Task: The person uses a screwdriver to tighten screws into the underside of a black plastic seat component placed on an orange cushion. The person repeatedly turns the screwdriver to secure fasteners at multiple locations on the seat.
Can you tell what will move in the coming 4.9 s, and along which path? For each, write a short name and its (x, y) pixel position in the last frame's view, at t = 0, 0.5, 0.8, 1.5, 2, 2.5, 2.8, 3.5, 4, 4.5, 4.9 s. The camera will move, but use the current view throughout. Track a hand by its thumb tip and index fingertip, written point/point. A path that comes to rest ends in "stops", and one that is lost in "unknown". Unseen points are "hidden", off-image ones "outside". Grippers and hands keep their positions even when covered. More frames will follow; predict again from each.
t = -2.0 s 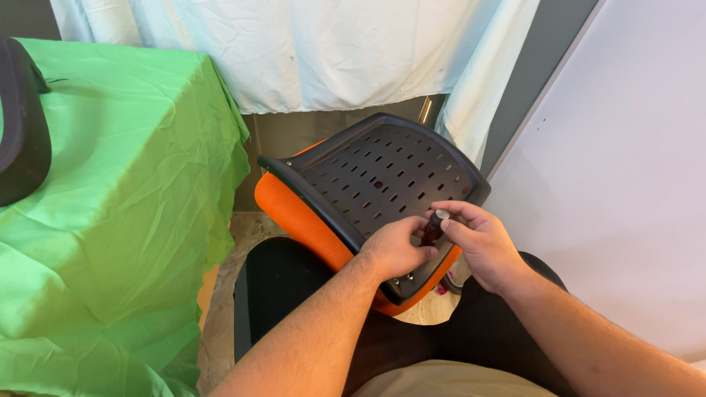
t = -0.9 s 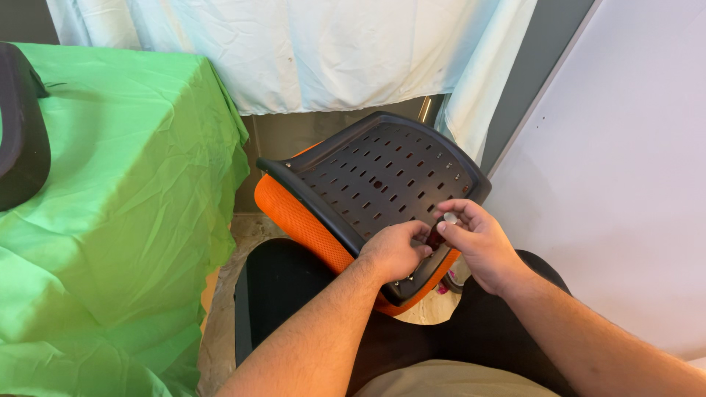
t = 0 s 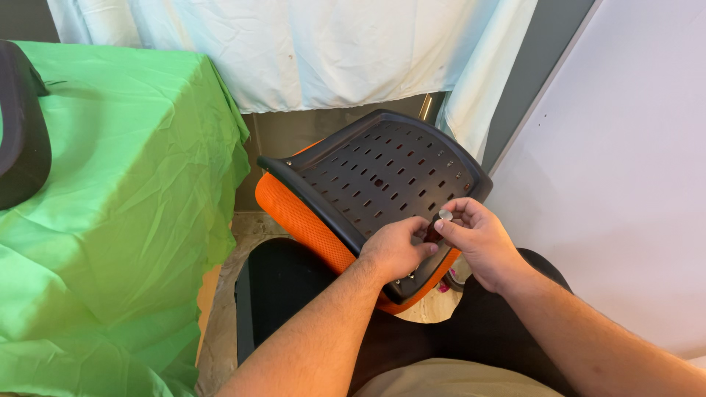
right hand: (440, 220)/(438, 210) (443, 219)/(434, 207) (442, 223)/(431, 208) (447, 221)/(435, 207) (440, 219)/(436, 209) (439, 219)/(442, 208) (442, 222)/(432, 205) (442, 223)/(437, 208) (438, 228)/(433, 210) (439, 228)/(429, 203) (428, 239)/(448, 231)

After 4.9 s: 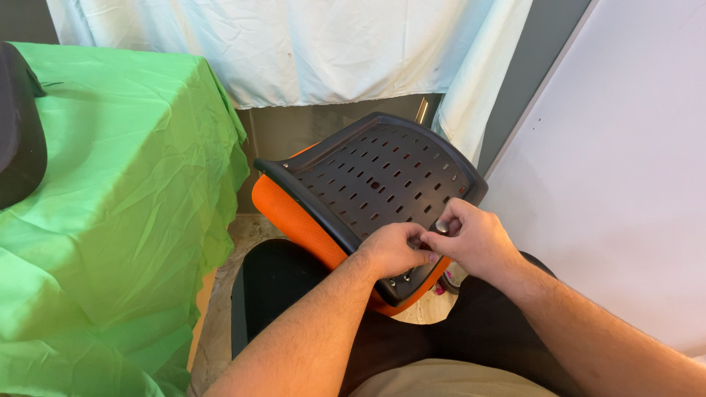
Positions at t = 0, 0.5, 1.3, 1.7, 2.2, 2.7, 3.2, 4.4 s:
red and black screwdriver: (429, 241) (429, 240) (439, 242) (450, 240) (445, 240) (446, 238) stops
left hand: (437, 261)/(430, 245) (424, 260)/(426, 239) (392, 300)/(380, 284) (393, 309)/(389, 283) (401, 274)/(387, 275) (400, 270)/(393, 273) (405, 272)/(395, 272) (409, 269)/(395, 276)
right hand: (428, 239)/(448, 231) (434, 232)/(443, 222) (443, 241)/(452, 215) (453, 232)/(472, 206) (452, 232)/(466, 211) (452, 227)/(468, 207) (452, 231)/(467, 209) (458, 230)/(470, 209)

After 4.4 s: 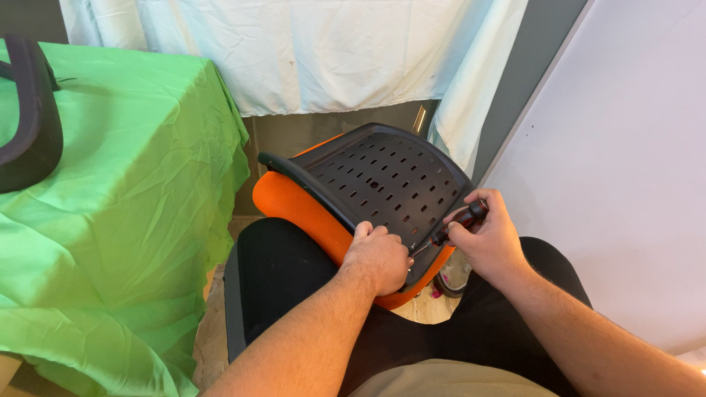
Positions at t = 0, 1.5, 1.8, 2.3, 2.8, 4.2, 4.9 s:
red and black screwdriver: (448, 229) (432, 220) (432, 221) (432, 220) (440, 222) (433, 219) (434, 219)
left hand: (409, 261)/(395, 269) (431, 241)/(424, 229) (436, 248)/(426, 228) (433, 243)/(424, 225) (437, 243)/(429, 232) (432, 245)/(422, 228) (428, 243)/(424, 235)
right hand: (455, 224)/(467, 204) (445, 209)/(435, 192) (446, 211)/(436, 191) (443, 210)/(440, 191) (458, 213)/(448, 190) (444, 203)/(437, 198) (462, 197)/(441, 190)

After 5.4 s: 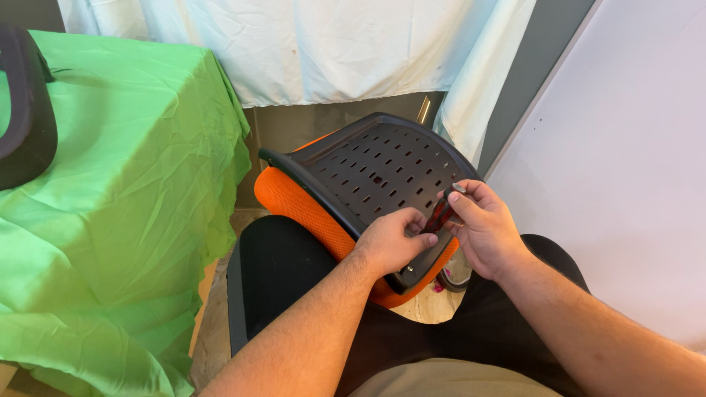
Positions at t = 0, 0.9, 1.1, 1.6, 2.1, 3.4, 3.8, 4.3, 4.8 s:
red and black screwdriver: (438, 216) (437, 213) (437, 217) (447, 210) (484, 201) (448, 207) (416, 207) (436, 205) (451, 203)
black perforated plastic seat shell: (377, 183) (377, 183) (377, 183) (380, 179) (382, 171) (393, 173) (400, 170) (378, 171) (372, 173)
orange cushioned chair seat: (307, 212) (307, 212) (307, 212) (307, 212) (358, 226) (406, 249) (400, 246) (407, 242) (313, 220)
left hand: (435, 240)/(427, 229) (432, 239)/(426, 229) (434, 241)/(423, 228) (432, 227)/(422, 228) (461, 218)/(464, 208) (384, 212)/(369, 186) (374, 220)/(362, 185) (395, 229)/(389, 204) (416, 250)/(392, 231)
right hand: (456, 190)/(452, 183) (460, 192)/(447, 185) (454, 191)/(447, 186) (459, 198)/(453, 183) (480, 200)/(480, 182) (453, 220)/(447, 195) (423, 223)/(414, 198) (436, 215)/(432, 193) (455, 211)/(457, 193)

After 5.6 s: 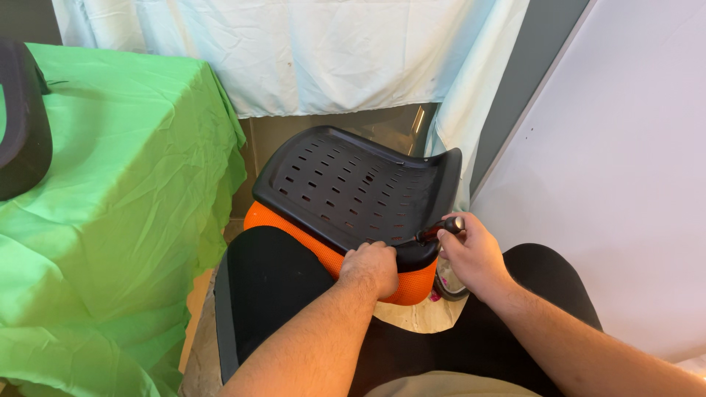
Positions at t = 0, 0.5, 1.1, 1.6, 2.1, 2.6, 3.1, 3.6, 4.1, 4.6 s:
red and black screwdriver: (432, 232) (412, 226) (411, 219) (414, 217) (411, 215) (406, 217) (410, 216) (410, 212) (400, 210) (404, 213)
left hand: (382, 275)/(388, 263) (383, 256)/(380, 252) (388, 252)/(379, 248) (392, 249)/(388, 248) (390, 246)/(387, 246) (390, 244)/(382, 249) (390, 246)/(384, 252) (388, 247)/(382, 255) (395, 246)/(385, 247) (396, 243)/(386, 249)
right hand: (442, 233)/(442, 224) (419, 226)/(421, 214) (417, 208)/(420, 202) (418, 204)/(421, 198) (415, 205)/(416, 197) (407, 209)/(413, 195) (413, 202)/(417, 196) (411, 199)/(418, 180) (403, 201)/(410, 185) (406, 200)/(402, 183)

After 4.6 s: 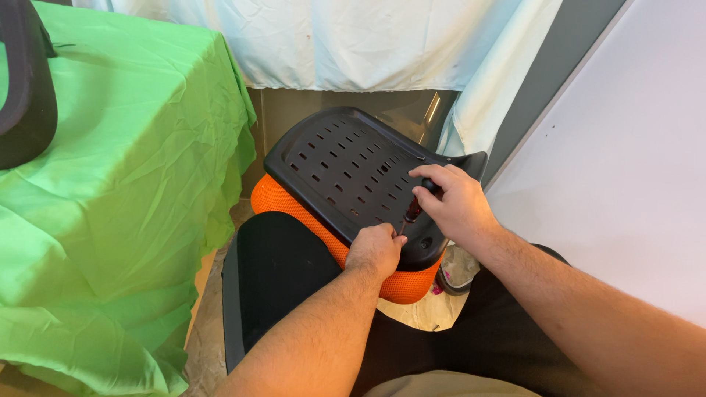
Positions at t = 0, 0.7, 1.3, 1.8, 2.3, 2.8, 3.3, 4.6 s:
red and black screwdriver: (416, 206) (415, 206) (412, 210) (433, 208) (459, 212) (453, 208) (447, 203) (439, 203)
left hand: (404, 237)/(393, 242) (400, 238)/(392, 243) (396, 244)/(389, 246) (416, 243)/(406, 241) (426, 257)/(421, 244) (424, 248)/(405, 238) (425, 257)/(406, 241) (428, 250)/(399, 241)
right hand: (419, 193)/(416, 175) (416, 196)/(420, 172) (417, 204)/(408, 183) (433, 196)/(441, 176) (469, 197)/(477, 182) (460, 198)/(468, 178) (453, 189)/(461, 170) (443, 189)/(451, 173)

